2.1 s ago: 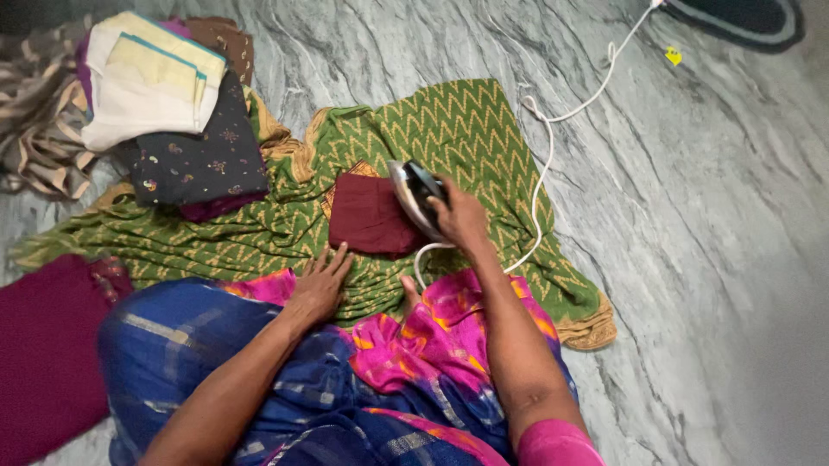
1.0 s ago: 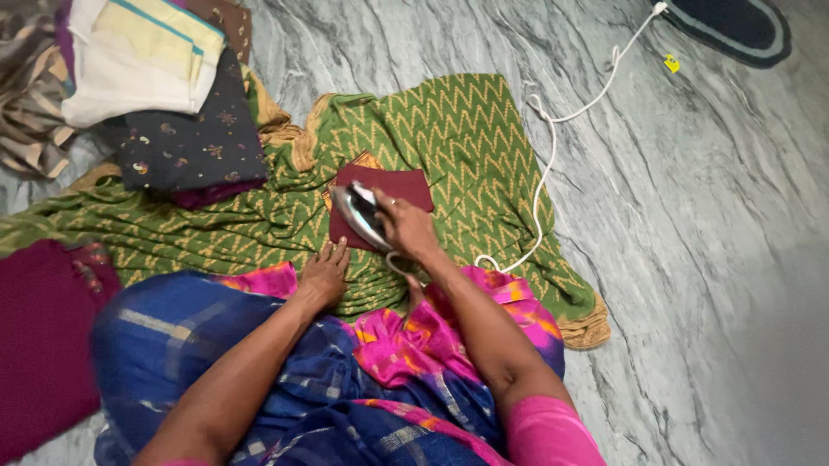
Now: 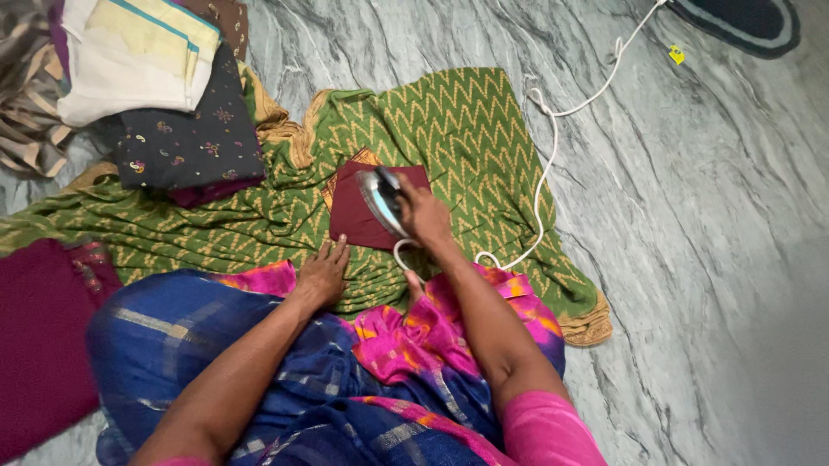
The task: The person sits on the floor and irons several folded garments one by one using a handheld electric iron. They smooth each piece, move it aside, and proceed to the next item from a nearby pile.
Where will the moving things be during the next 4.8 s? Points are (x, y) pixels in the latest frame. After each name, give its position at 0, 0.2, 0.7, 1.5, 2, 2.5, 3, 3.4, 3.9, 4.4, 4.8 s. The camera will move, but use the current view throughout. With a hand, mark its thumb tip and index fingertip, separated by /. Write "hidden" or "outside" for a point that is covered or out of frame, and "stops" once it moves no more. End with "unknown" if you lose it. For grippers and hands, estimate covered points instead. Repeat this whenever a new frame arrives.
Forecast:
black and silver electric iron: (386, 202) (426, 190) (365, 207) (375, 190) (441, 182) (370, 201) (496, 193) (499, 188) (497, 190) (492, 190) (455, 179)
folded maroon blouse with gold border: (372, 205) (372, 205) (372, 205) (372, 205) (372, 205) (372, 205) (372, 205) (404, 198) (428, 161) (396, 208) (360, 204)
left hand: (346, 286)/(347, 246) (346, 285)/(345, 246) (346, 286)/(347, 245) (347, 287)/(348, 247) (348, 287)/(349, 245) (345, 285)/(348, 244) (369, 246)/(379, 224) (387, 229)/(405, 207) (386, 157)/(388, 150) (350, 267)/(347, 227) (353, 290)/(359, 246)
right hand: (399, 201)/(400, 176) (436, 186)/(443, 166) (384, 219)/(385, 187) (393, 201)/(397, 183) (452, 191)/(465, 175) (392, 210)/(394, 187) (496, 207)/(517, 194) (496, 203)/(519, 190) (494, 203)/(514, 194) (497, 188)/(512, 190) (464, 179)/(477, 171)

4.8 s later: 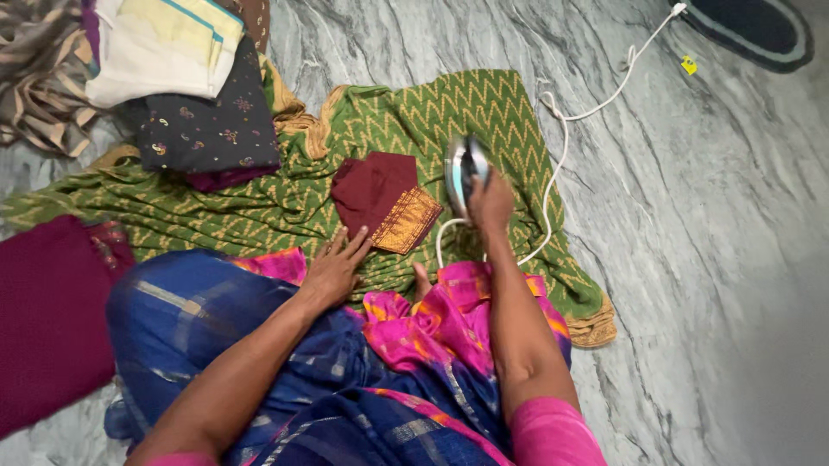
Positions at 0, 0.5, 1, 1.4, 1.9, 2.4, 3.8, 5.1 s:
black and silver electric iron: (468, 177) (386, 196) (391, 183) (408, 188) (373, 198) (444, 188) (375, 200) (412, 185)
right hand: (477, 177)/(491, 170) (402, 200)/(398, 173) (406, 196)/(407, 168) (425, 191)/(427, 166) (396, 205)/(392, 177) (455, 191)/(463, 168) (392, 215)/(388, 181) (427, 187)/(430, 160)

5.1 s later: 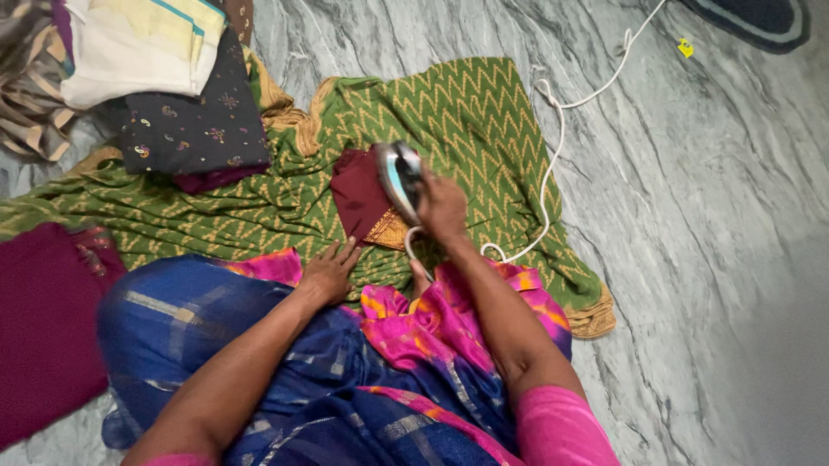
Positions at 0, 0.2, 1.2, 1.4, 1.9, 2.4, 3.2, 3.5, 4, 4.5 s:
black and silver electric iron: (402, 183) (356, 206) (484, 181) (483, 181) (480, 181) (478, 185) (467, 188) stops
folded maroon blouse with gold border: (373, 197) (373, 197) (399, 194) (400, 193) (386, 180) outside (21, 329) stops
folded white blouse with yellow and blue trim: (143, 47) (143, 47) (143, 47) (143, 47) (143, 47) (143, 47) (143, 47) (143, 47) (143, 47) (121, 18)
left hand: (352, 289)/(358, 248) (352, 290)/(357, 249) (380, 207)/(359, 219) (387, 204)/(351, 204) (374, 186)/(374, 178) outside (227, 245)/(213, 244) (281, 268)/(283, 263) (211, 108)/(206, 89) (197, 98)/(191, 67)
right hand: (417, 184)/(418, 156) (376, 211)/(369, 181) (488, 183)/(506, 163) (488, 182)/(507, 162) (486, 182)/(505, 161) (483, 179)/(502, 158) (474, 184)/(494, 160) stops

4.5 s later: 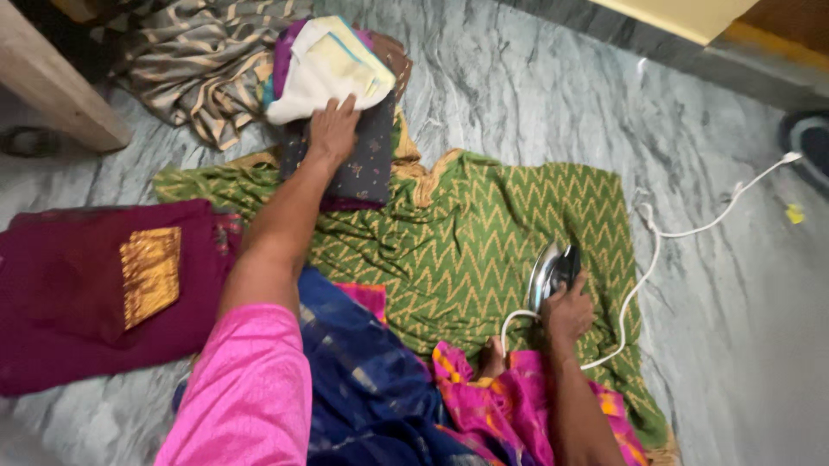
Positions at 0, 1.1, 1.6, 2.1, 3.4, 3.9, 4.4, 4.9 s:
black and silver electric iron: (553, 278) (620, 314) (568, 307) (573, 309) (466, 276) (523, 262) (491, 261) (480, 254)
folded white blouse with yellow and blue trim: (330, 70) (473, 287) (466, 279) (501, 265) (474, 254) stops
left hand: (352, 138)/(357, 115) (408, 327)/(413, 321) (434, 292)/(420, 289) (494, 260)/(488, 249) (416, 336)/(437, 308) (421, 337)/(436, 311) stops
right hand: (561, 285)/(588, 268) (624, 326)/(659, 314) (573, 310)/(602, 289) (580, 309)/(608, 297) (480, 288)/(486, 262) (531, 270)/(547, 249) (504, 274)/(511, 250) (490, 273)/(500, 248)

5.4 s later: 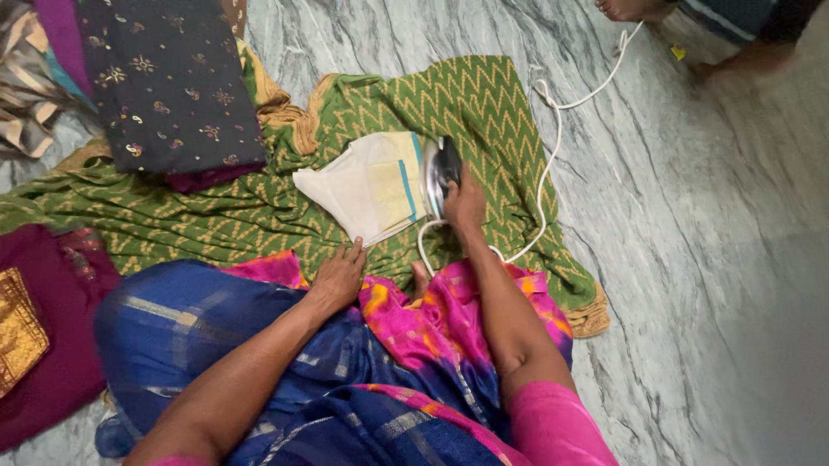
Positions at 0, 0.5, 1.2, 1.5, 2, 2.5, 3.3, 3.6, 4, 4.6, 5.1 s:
black and silver electric iron: (442, 177) (368, 202) (364, 189) (411, 177) (367, 201) (442, 178) (424, 178) (378, 188) (379, 197) (395, 175) (380, 208)
left hand: (356, 280)/(363, 249) (358, 278)/(363, 249) (358, 275)/(364, 248) (357, 275)/(363, 249) (357, 277)/(363, 250) (358, 279)/(363, 250) (392, 231)/(392, 206) (390, 196)/(384, 196) (390, 201)/(381, 185) (399, 159)/(386, 145) (380, 195)/(369, 180)
right hand: (450, 183)/(465, 160) (392, 211)/(387, 180) (389, 202)/(380, 172) (426, 186)/(428, 157) (385, 209)/(381, 178) (451, 183)/(463, 159) (435, 183)/(446, 158) (393, 212)/(395, 186) (396, 234)/(399, 202) (412, 228)/(409, 205) (413, 235)/(400, 217)

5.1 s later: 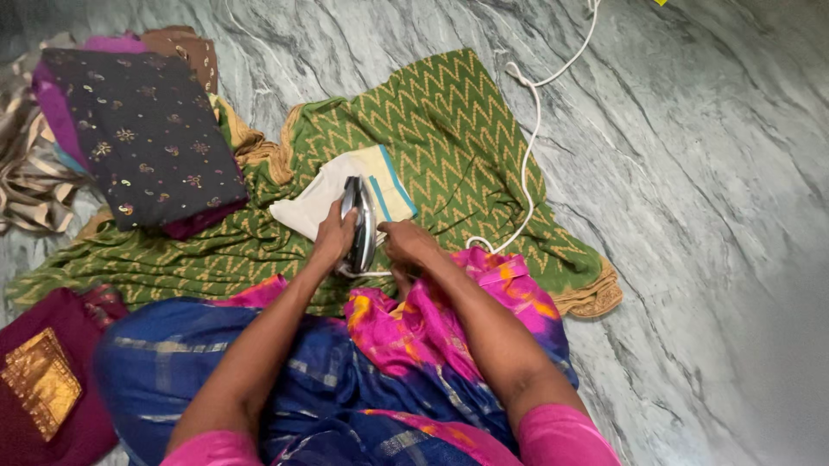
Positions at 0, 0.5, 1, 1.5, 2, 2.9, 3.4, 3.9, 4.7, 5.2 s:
black and silver electric iron: (358, 223) (363, 192) (379, 217) (380, 174) (375, 208) (406, 188) (358, 215) (410, 190) (405, 188) (345, 214)
left hand: (353, 211)/(342, 199) (359, 174)/(350, 166) (380, 200)/(370, 188) (377, 157)/(366, 150) (371, 196)/(373, 184) (355, 253)/(357, 235) (342, 270)/(347, 263) (343, 289)/(347, 261) (346, 287)/(345, 266) (346, 289)/(342, 267)
right hand: (392, 242)/(379, 227) (392, 245)/(374, 232) (390, 249)/(390, 245) (390, 254)/(390, 249) (373, 214)/(380, 207) (412, 199)/(422, 173) (368, 225)/(370, 197) (417, 192)/(428, 169) (415, 192)/(425, 168) (362, 218)/(360, 192)

